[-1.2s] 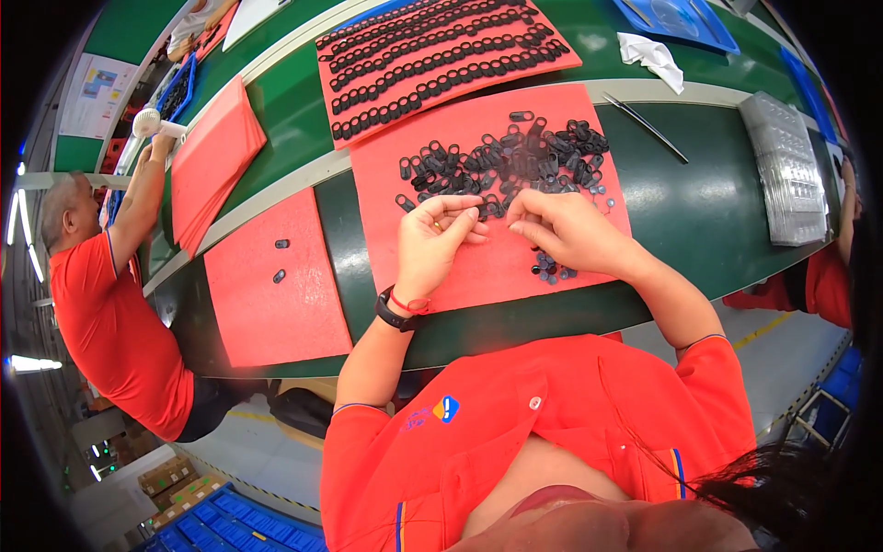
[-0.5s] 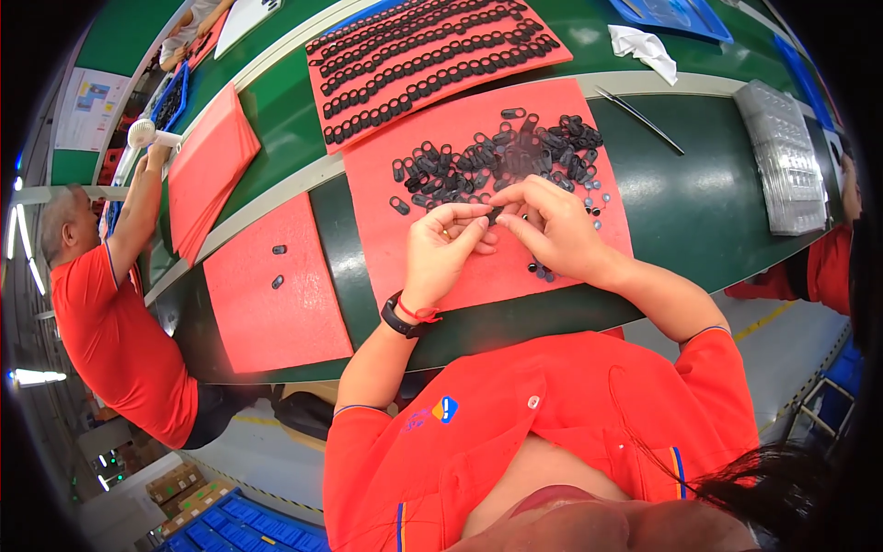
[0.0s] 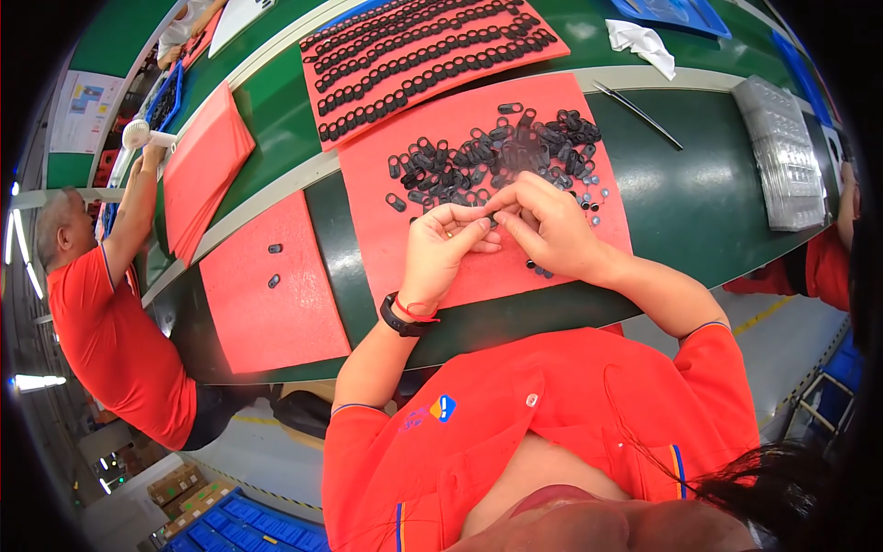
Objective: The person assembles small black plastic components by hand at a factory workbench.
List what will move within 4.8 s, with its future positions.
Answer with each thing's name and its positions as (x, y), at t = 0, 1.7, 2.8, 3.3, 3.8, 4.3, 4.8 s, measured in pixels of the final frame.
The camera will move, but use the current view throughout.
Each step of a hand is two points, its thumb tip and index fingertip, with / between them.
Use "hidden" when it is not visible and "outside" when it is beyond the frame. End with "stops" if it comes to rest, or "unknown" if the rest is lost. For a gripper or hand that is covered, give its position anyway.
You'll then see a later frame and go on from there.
right hand: (510, 212)/(499, 205) (501, 224)/(509, 224) unknown

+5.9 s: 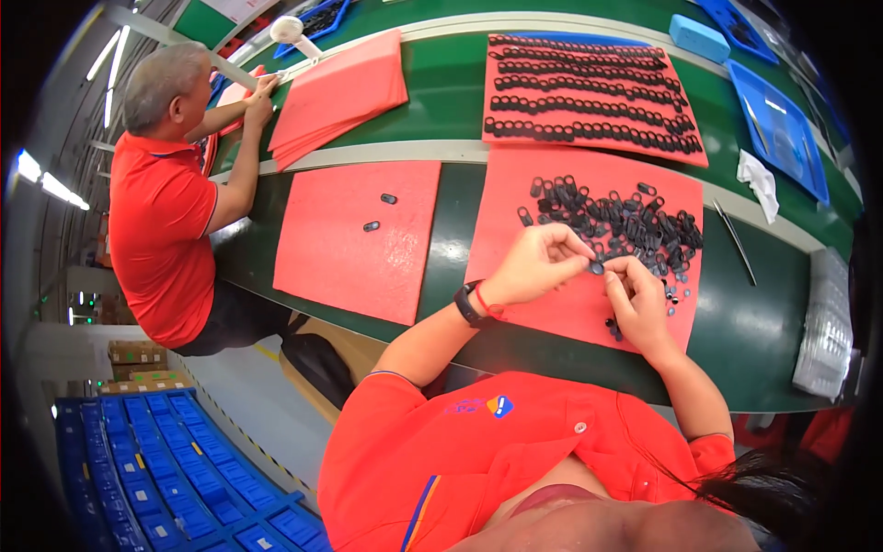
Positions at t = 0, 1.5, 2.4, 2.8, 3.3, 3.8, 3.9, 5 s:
black oval plastic part: (597, 266) (396, 215) stops
black oval plastic part: hidden (547, 199) (595, 231) (589, 244) (591, 247) (602, 258) stops
left hand: (583, 257)/(585, 253) (544, 202)/(530, 195) (590, 238)/(597, 230) (588, 248)/(594, 236) (587, 247)/(589, 237) (591, 256)/(596, 240) (592, 257)/(597, 243) (593, 262)/(598, 253)
right hand: (608, 276)/(609, 275) (630, 267)/(636, 263) (624, 270)/(626, 265) (633, 257)/(631, 251) (620, 266)/(614, 255) (618, 268)/(619, 256) (618, 268)/(619, 256) (612, 266)/(620, 265)

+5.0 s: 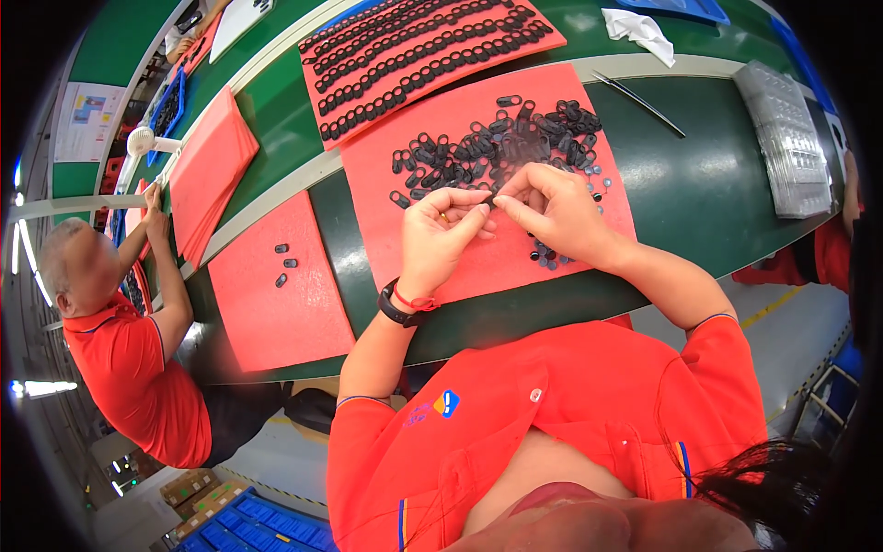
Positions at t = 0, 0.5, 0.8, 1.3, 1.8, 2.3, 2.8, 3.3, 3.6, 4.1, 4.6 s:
black oval plastic part: (491, 200) (492, 206) (493, 207) (499, 213) stops
left hand: (485, 207)/(487, 195) (483, 210)/(487, 197) (482, 210)/(486, 198) (487, 217)/(491, 207) stops
right hand: (505, 201)/(514, 194) (503, 198)/(513, 190) (502, 204)/(507, 206) (504, 218)/(504, 214) (508, 221)/(513, 221) stops

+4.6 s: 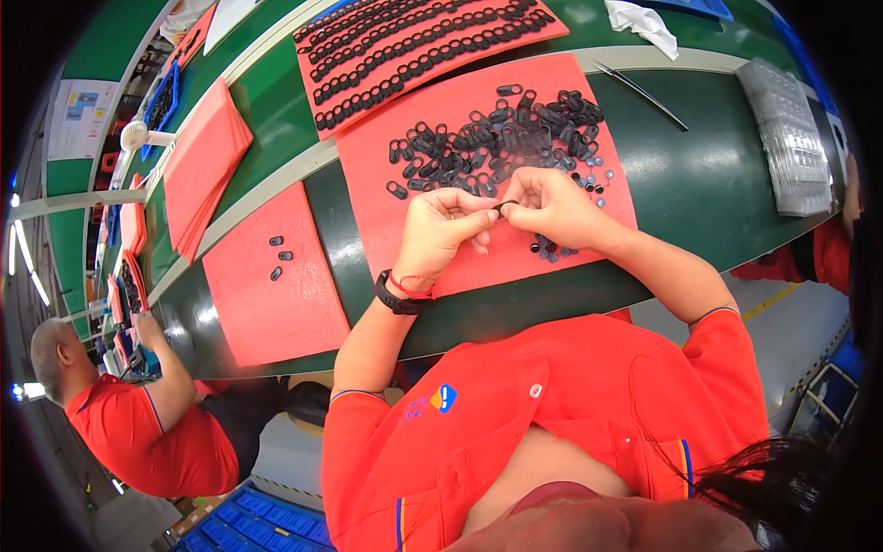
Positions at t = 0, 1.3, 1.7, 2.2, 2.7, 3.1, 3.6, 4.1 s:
black oval plastic part: (276, 273) (276, 273) (276, 273) (276, 273) (276, 273) (243, 269) (216, 279) (218, 275)
black oval plastic part: (502, 206) (498, 207) (443, 182) (218, 258) stops
left hand: (491, 211)/(493, 203) (486, 205)/(490, 198) (420, 182)/(426, 172) (210, 256)/(210, 257) (264, 253)/(262, 260) (250, 263)/(249, 265) (220, 275)/(218, 282) (218, 265)/(211, 272)
right hand: (506, 212)/(511, 209) (508, 202)/(516, 208) (511, 198)/(508, 196) stops

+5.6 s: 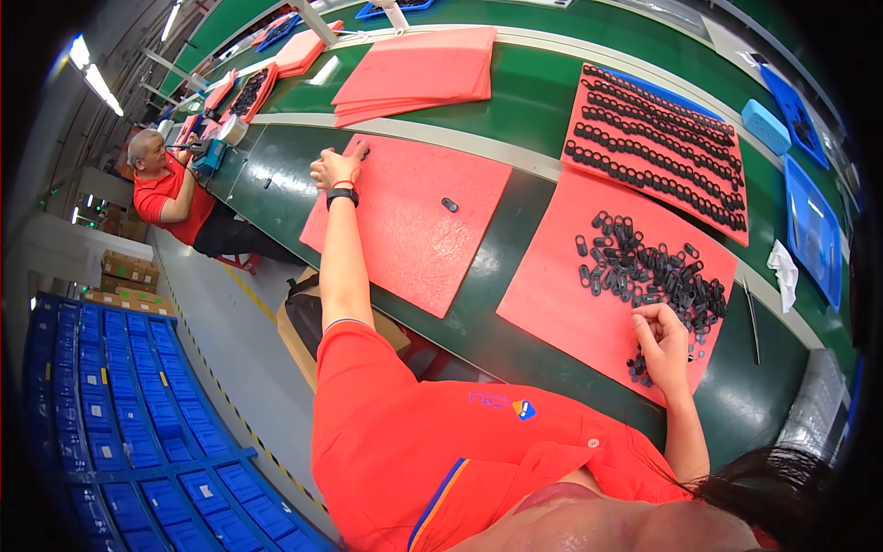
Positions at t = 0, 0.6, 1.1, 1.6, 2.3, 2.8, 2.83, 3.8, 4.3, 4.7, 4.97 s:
black oval plastic part: (450, 204) (450, 204) (450, 204) (450, 204) (386, 170) (353, 160) stops
black oval plastic part: hidden hidden hidden hidden hidden hidden hidden (575, 272) (634, 285) (639, 301) (639, 308)
left hand: (367, 143)/(330, 150) (364, 136)/(328, 145) (362, 135)/(337, 147) (406, 150)/(392, 146) (384, 165)/(380, 163) (341, 156)/(337, 157) (342, 156)/(337, 156) (572, 272)/(569, 255) (627, 282)/(631, 276) (633, 299)/(639, 289) (631, 306)/(637, 298)

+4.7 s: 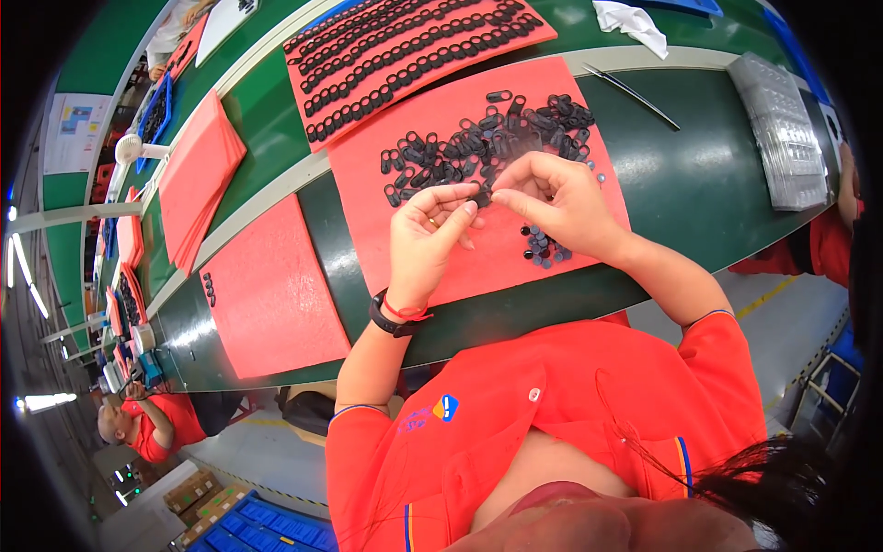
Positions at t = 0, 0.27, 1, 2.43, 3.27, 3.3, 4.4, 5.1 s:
black oval plastic part: (481, 199) (485, 206) (486, 215) (490, 222) (493, 224) (493, 224) (503, 214) (233, 299)
left hand: (472, 204)/(474, 187) (476, 212)/(480, 195) (479, 219)/(482, 205) (479, 228)/(481, 219) (482, 229)/(482, 222) (482, 229)/(482, 222) (489, 221)/(491, 217) (226, 299)/(217, 299)
right hand: (506, 197)/(505, 188) (501, 200)/(507, 194) (499, 206)/(510, 202) (496, 226)/(499, 221) (494, 231)/(506, 226) (494, 231)/(506, 226) (504, 214)/(517, 213) (503, 196)/(498, 193)

